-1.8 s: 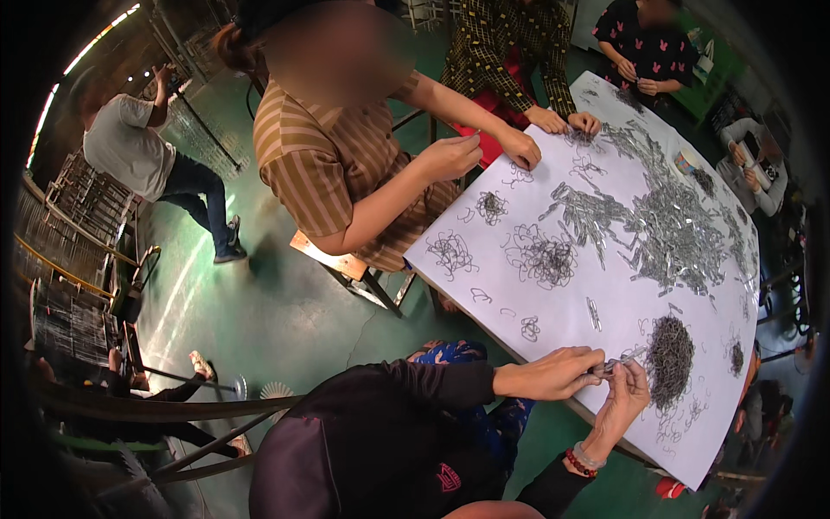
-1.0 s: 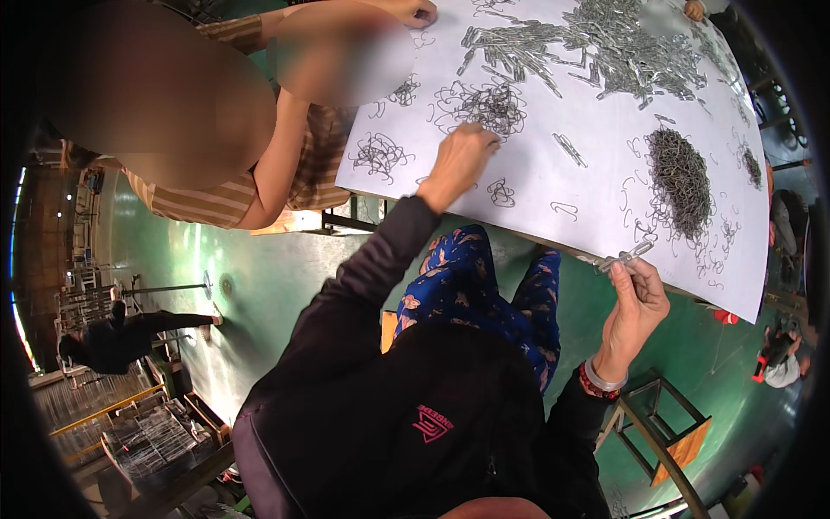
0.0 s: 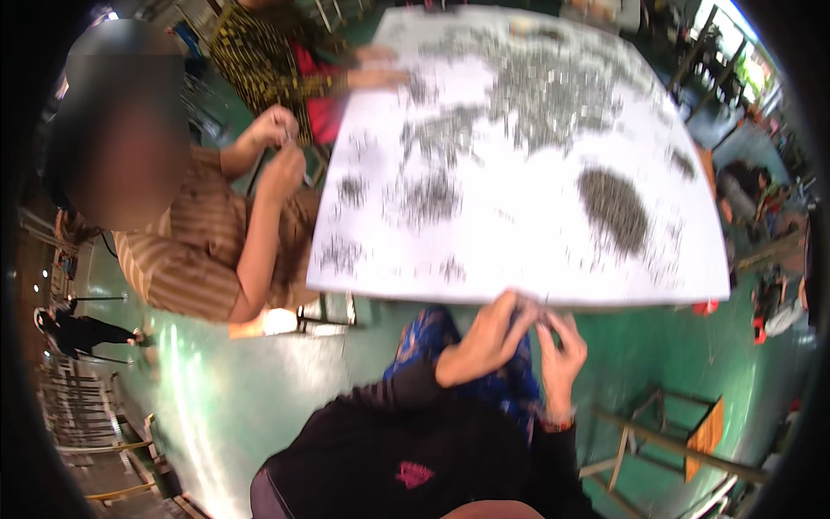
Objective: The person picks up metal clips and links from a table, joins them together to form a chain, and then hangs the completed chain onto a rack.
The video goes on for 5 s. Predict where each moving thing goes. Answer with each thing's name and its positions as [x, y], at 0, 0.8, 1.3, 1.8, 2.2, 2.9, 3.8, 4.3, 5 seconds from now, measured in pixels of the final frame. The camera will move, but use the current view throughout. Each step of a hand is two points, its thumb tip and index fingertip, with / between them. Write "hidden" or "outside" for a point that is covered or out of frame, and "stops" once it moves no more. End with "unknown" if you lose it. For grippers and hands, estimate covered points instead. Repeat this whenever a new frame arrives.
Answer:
chain of metal clips and hooks: [538, 315] [534, 276] [546, 303] [553, 308] [543, 319] [529, 316] [511, 308] [520, 299] [520, 322]
flat silver metal clip: [491, 228] [491, 228] [491, 228] [491, 228] [491, 228] [491, 228] [534, 269] [528, 282] [527, 312]
left hand: [530, 312]/[528, 307] [526, 311]/[521, 301] [531, 318]/[526, 310] [401, 233]/[402, 229] [428, 214]/[426, 213] [531, 305]/[533, 304] [514, 302]/[511, 297] [511, 313]/[506, 301] [414, 245]/[411, 240]
right hand: [543, 324]/[546, 310] [549, 253]/[549, 243] [564, 289]/[569, 277] [561, 307]/[565, 297] [557, 312]/[561, 309] [527, 325]/[534, 315] [533, 267]/[537, 257] [534, 279]/[541, 270] [530, 311]/[537, 306]

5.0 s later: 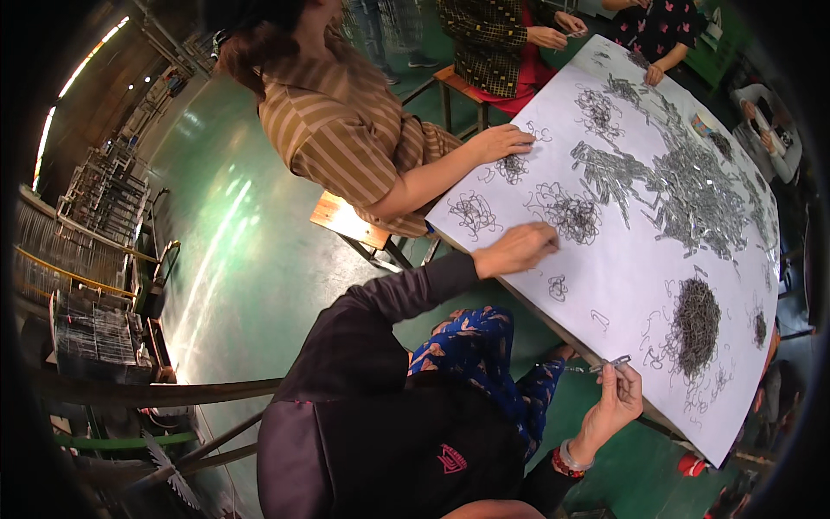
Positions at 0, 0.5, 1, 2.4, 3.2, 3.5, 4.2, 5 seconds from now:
chain of metal clips and hooks: [597, 368] [595, 366] [602, 358] [599, 376] [615, 365] [595, 375] [593, 367] [596, 363]
left hand: [553, 251]/[552, 245] [601, 360]/[602, 355] [596, 359]/[599, 356] [589, 370]/[590, 366] [601, 364]/[604, 359] [556, 260]/[559, 252] [604, 303]/[605, 298] [595, 361]/[593, 358]
right hand: [610, 365]/[616, 365] [594, 366]/[600, 367] [675, 320]/[673, 307] [638, 306]/[638, 298] [631, 364]/[640, 356] [617, 376]/[627, 371] [606, 364]/[615, 360] [619, 314]/[621, 317]

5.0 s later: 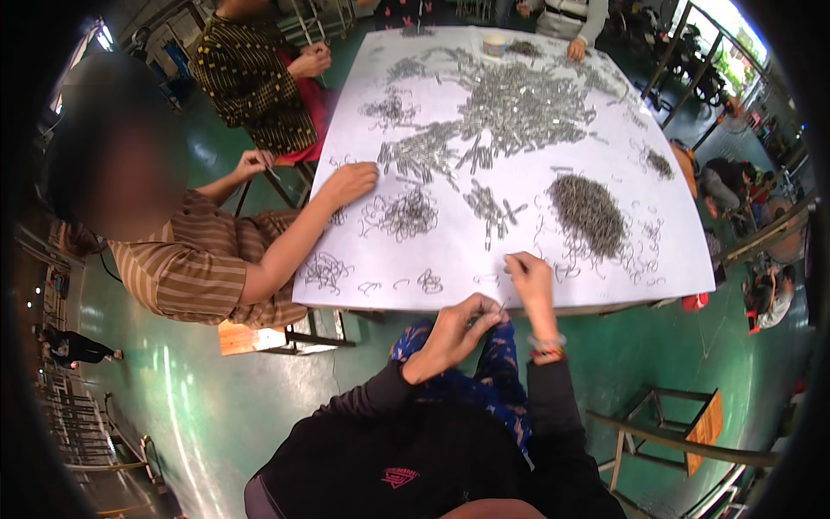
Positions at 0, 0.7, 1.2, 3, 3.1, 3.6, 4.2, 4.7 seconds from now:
chain of metal clips and hooks: [501, 317] [505, 317] [504, 319] [493, 320] [492, 320] [514, 314] [501, 330] [546, 316]
left hand: [497, 316]/[496, 315] [494, 318]/[496, 314] [476, 303]/[467, 268] [518, 282]/[516, 277] [517, 282]/[516, 278] [507, 305]/[506, 303] [501, 302]/[498, 301] [525, 341]/[526, 323]
right hand: [504, 259]/[509, 260] [515, 294]/[517, 287] [528, 306]/[532, 302] [513, 305]/[518, 296] [519, 303]/[522, 293] [502, 211]/[506, 216] [513, 268]/[516, 254] [551, 311]/[560, 301]

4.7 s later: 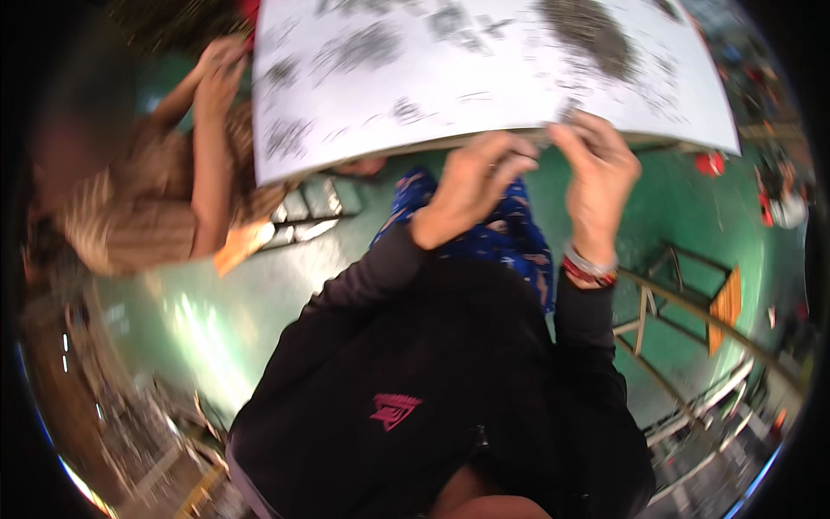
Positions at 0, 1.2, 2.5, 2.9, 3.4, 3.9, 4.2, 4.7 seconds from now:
chain of metal clips and hooks: [545, 138] [546, 151] [713, 488] [697, 502] hidden hidden hidden hidden
left hand: [525, 171]/[521, 149] [543, 142]/[545, 128] [523, 147]/[521, 147] [519, 154]/[518, 154] [527, 160]/[524, 159] [460, 63]/[440, 70] [340, 62]/[325, 61] [334, 23]/[333, 21]
right hand: [549, 129]/[559, 117] [545, 164]/[546, 145] unknown

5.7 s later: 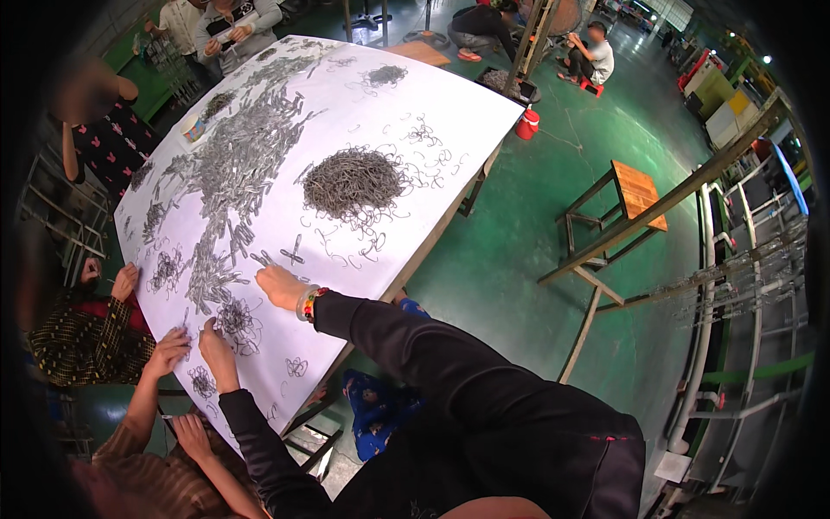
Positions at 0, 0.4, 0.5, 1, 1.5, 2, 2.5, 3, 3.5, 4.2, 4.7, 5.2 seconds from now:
short chain of metal clips and hooks: hidden hidden hidden [268, 299] [306, 315] [314, 336] [321, 334] [329, 323] [363, 287] [367, 332] [362, 343] [375, 319]
left hand: [216, 327]/[213, 319] [235, 329]/[235, 329] [238, 328]/[240, 329] [253, 325]/[254, 323] [299, 314]/[301, 312] [307, 343]/[310, 341] [322, 339]/[322, 340] [336, 333]/[329, 331] [259, 303]/[258, 300] [239, 400]/[233, 398] [253, 343]/[247, 340] [348, 319]/[351, 313]
right hand: [271, 287]/[266, 282] [273, 280]/[272, 278] [268, 281]/[267, 276] [273, 304]/[270, 297] [314, 319]/[312, 315] [326, 290]/[326, 284] [316, 283]/[311, 278] [326, 311]/[323, 298] [363, 284]/[359, 270] [368, 327]/[361, 311] [367, 346]/[358, 332] [380, 325]/[375, 310]

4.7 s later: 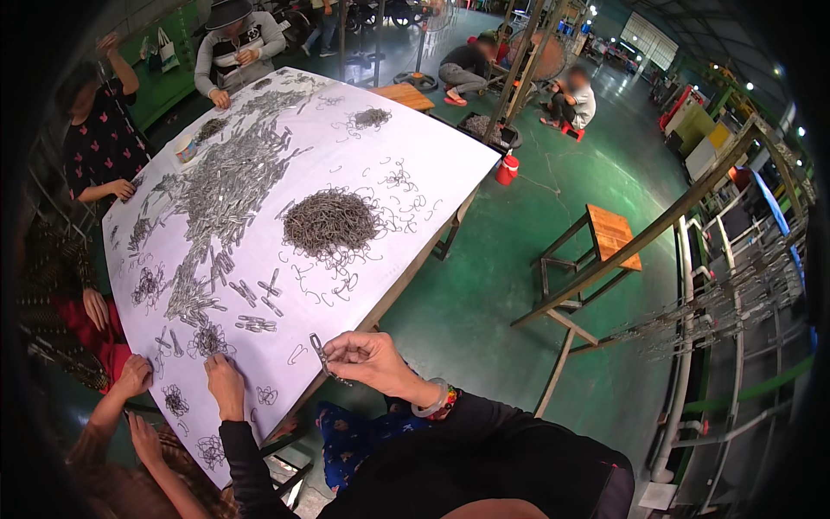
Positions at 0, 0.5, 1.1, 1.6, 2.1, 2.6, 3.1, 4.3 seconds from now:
short chain of metal clips and hooks: [327, 363] [342, 344] [336, 354] [313, 367] [313, 341] [314, 345] [317, 363] [332, 371]
left hand: [228, 360]/[223, 356] [316, 341]/[319, 335] [318, 354]/[322, 350] [308, 371]/[310, 368] [315, 358]/[316, 355] [247, 364]/[237, 353] [219, 361]/[215, 355] [266, 348]/[268, 343]
right hand: [332, 367]/[324, 353] [347, 350]/[343, 336] [355, 341]/[350, 332] [277, 299]/[273, 286] [309, 333]/[304, 319] [314, 347]/[313, 335] [320, 363]/[318, 352] [334, 374]/[332, 366]

